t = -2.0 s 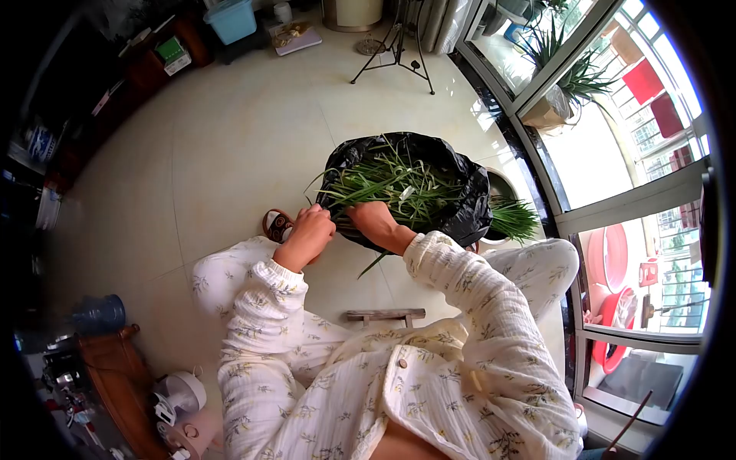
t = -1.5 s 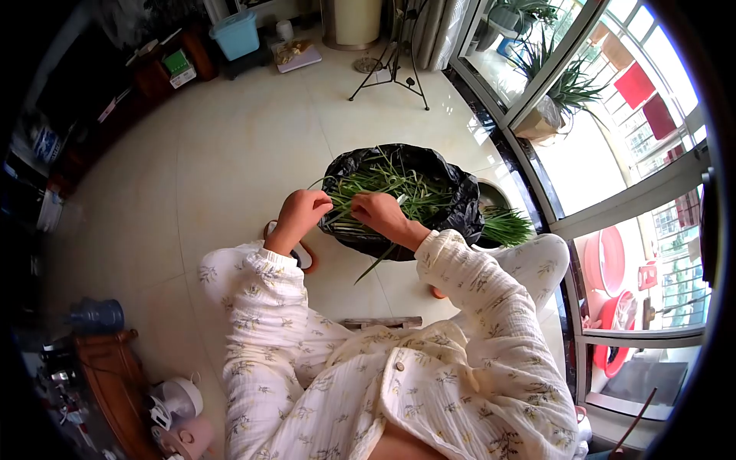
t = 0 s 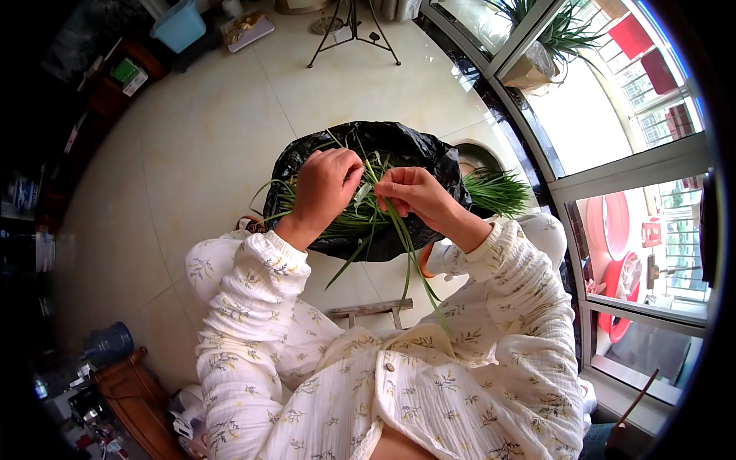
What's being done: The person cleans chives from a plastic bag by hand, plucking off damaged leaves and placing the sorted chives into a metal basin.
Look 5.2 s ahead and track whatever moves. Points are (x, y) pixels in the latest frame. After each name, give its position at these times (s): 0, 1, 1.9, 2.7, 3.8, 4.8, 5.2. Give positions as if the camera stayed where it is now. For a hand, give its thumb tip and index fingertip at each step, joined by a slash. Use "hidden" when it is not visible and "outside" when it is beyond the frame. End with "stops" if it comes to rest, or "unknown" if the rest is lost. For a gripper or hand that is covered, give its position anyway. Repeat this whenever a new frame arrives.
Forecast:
green chive stalk: (389, 205) (397, 213) (430, 147) (453, 127) (547, 140) (487, 186) hidden
left hand: (359, 169)/(353, 169) (362, 172)/(364, 170) (403, 209)/(419, 215) (383, 185)/(399, 193) (355, 186)/(358, 161) (323, 157)/(322, 148) (299, 219)/(295, 216)
right hand: (379, 184)/(384, 195) (394, 163)/(392, 177) (469, 93)/(453, 92) (515, 83)/(504, 78) (539, 122)/(539, 120) (466, 172)/(467, 168) (381, 178)/(380, 173)

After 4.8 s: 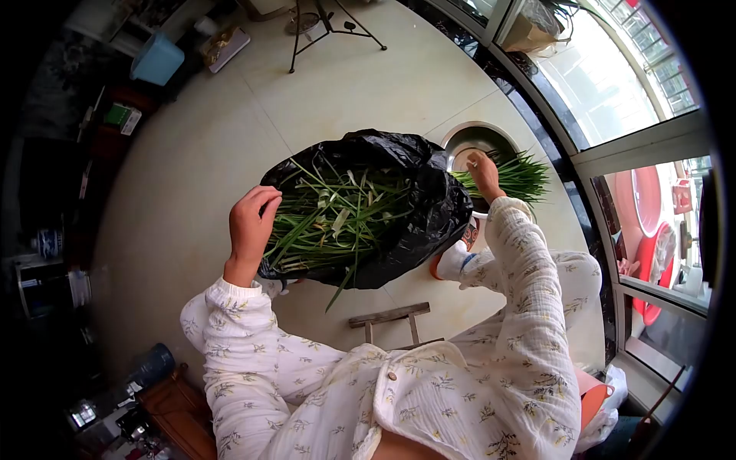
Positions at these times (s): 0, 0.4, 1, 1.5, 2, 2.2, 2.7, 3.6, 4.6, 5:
green chive stalk: hidden hidden (304, 229) (248, 254) (321, 257) (331, 255) (340, 245) (382, 245) (375, 251) (354, 253)
left hand: (280, 199)/(278, 189) (277, 261)/(273, 257) (261, 252)/(263, 250) (257, 233)/(259, 222) (292, 230)/(301, 207) (319, 225)/(321, 219) (304, 205)/(310, 205) (301, 185)/(301, 188) (324, 206)/(330, 201) (316, 209)/(322, 205)
right hand: (471, 163)/(472, 157) (337, 221)/(335, 215) (297, 263)/(292, 260) (234, 205)/(249, 198) (300, 192)/(308, 201) (308, 199)/(316, 208) (325, 220)/(333, 216) (346, 220)/(353, 230) (363, 220)/(361, 233) (332, 238)/(342, 250)

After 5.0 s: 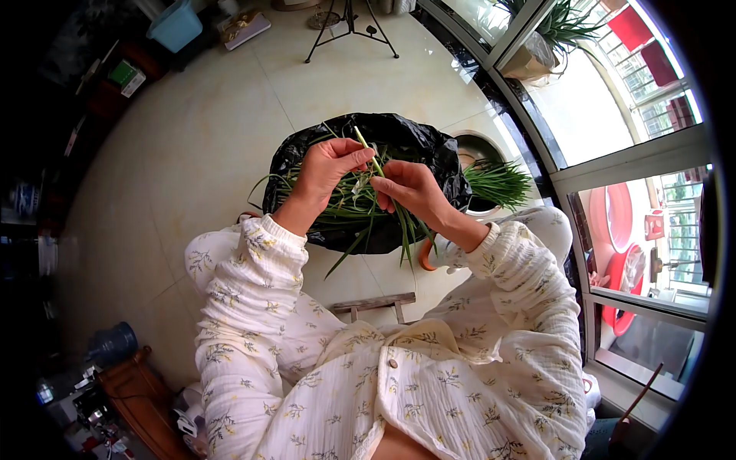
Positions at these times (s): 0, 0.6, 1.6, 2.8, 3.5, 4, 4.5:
green chive stalk: (393, 195) (399, 203) (409, 210) (457, 143) (456, 124) (451, 106) (445, 115)
left hand: (367, 151)/(370, 151) (371, 151)/(374, 152) (350, 158)/(341, 155) (351, 161)/(342, 154) (375, 171)/(375, 163) (363, 153)/(364, 156) (354, 159)/(351, 150)
right hand: (378, 178)/(382, 194) (379, 174)/(379, 194) (392, 173)/(386, 198) (483, 71)/(458, 72) (499, 55)/(480, 52) stops

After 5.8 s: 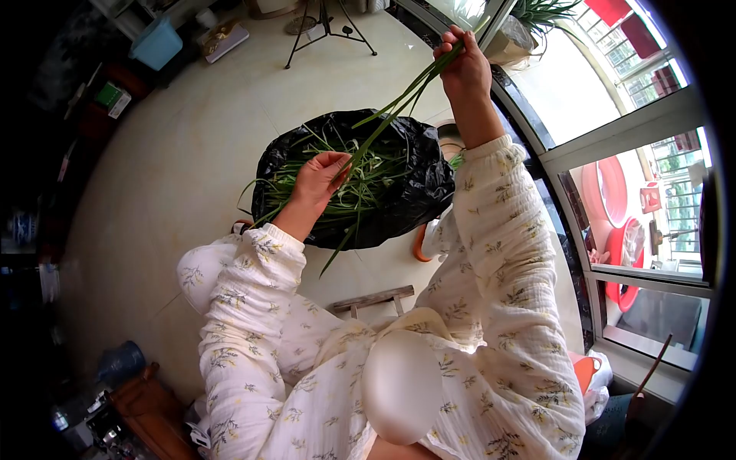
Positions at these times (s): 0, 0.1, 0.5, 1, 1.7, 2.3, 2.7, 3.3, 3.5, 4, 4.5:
green chive stalk: (403, 101) (420, 94) (521, 100) (482, 166) hidden hidden hidden hidden hidden hidden hidden
thick green chive stalk: hidden hidden hidden hidden hidden hidden (296, 206) (368, 76) (380, 114) (342, 205) (336, 213)
left hand: (345, 155)/(346, 157) (346, 163)/(344, 166) (326, 176)/(331, 145) (327, 159)/(325, 152) (299, 166)/(292, 158) (271, 211)/(265, 210) (273, 202)/(270, 202) (274, 164)/(276, 161) (264, 143)/(278, 138) (328, 158)/(332, 160) (319, 160)/(320, 162)
right hand: (471, 33)/(449, 28) (498, 34)/(476, 28) (510, 77)/(510, 75) (462, 164)/(462, 165) (457, 101)/(456, 99) (296, 225)/(292, 221) (291, 215)/(292, 210) outside (421, 20)/(414, 32) (331, 136)/(336, 146) (332, 167)/(337, 172)

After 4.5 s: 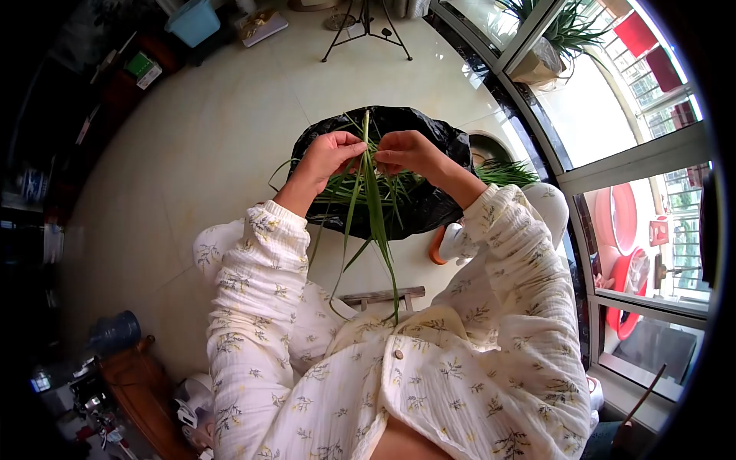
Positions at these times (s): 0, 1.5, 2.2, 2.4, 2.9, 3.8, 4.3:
thick green chive stalk: (373, 198) (432, 171) (474, 174) (481, 176) (478, 178) (415, 182) (417, 185)
wilted outer chive leaf: hidden hidden (358, 112) (372, 95) (405, 176) hidden hidden
left hand: (364, 145)/(364, 148) (380, 125)/(375, 120) (339, 93)/(342, 96) (342, 98)/(347, 93) (413, 195)/(416, 188) (389, 144)/(391, 150) (379, 131)/(385, 137)
right hand: (375, 153)/(379, 159) (414, 142)/(400, 155) (468, 156)/(456, 169) (471, 155)/(459, 166) (461, 146)/(450, 155) (403, 166)/(409, 173) (405, 160)/(399, 172)

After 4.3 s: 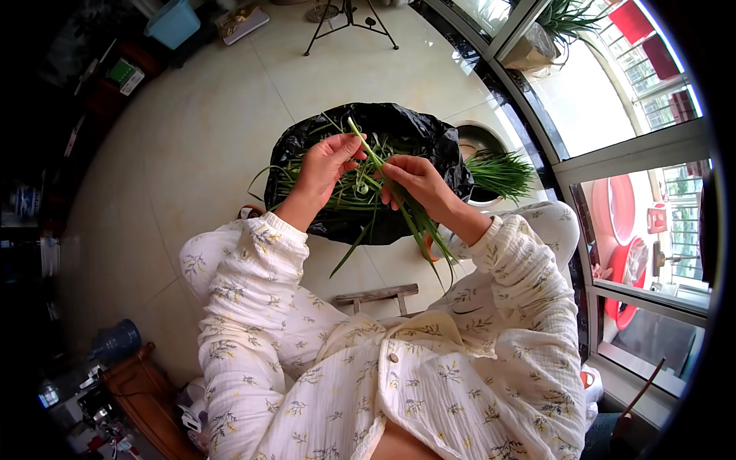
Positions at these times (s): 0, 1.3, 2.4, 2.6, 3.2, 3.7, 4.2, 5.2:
thick green chive stalk: (399, 192) (417, 188) (448, 138) (446, 137) (442, 107) (471, 88) (454, 95) (455, 97)
left hand: (356, 135)/(363, 141) (339, 149)/(338, 145) (401, 208)/(420, 225) (398, 214)/(412, 229) (352, 150)/(363, 166) (339, 145)/(343, 154) (372, 153)/(367, 133) (343, 133)/(342, 138)
right hand: (385, 166)/(380, 179) (406, 143)/(391, 156) (497, 57)/(482, 53) (502, 55)/(487, 50) (529, 63)/(516, 57) (556, 67)/(546, 59) (540, 58)/(528, 52) (548, 62)/(538, 56)

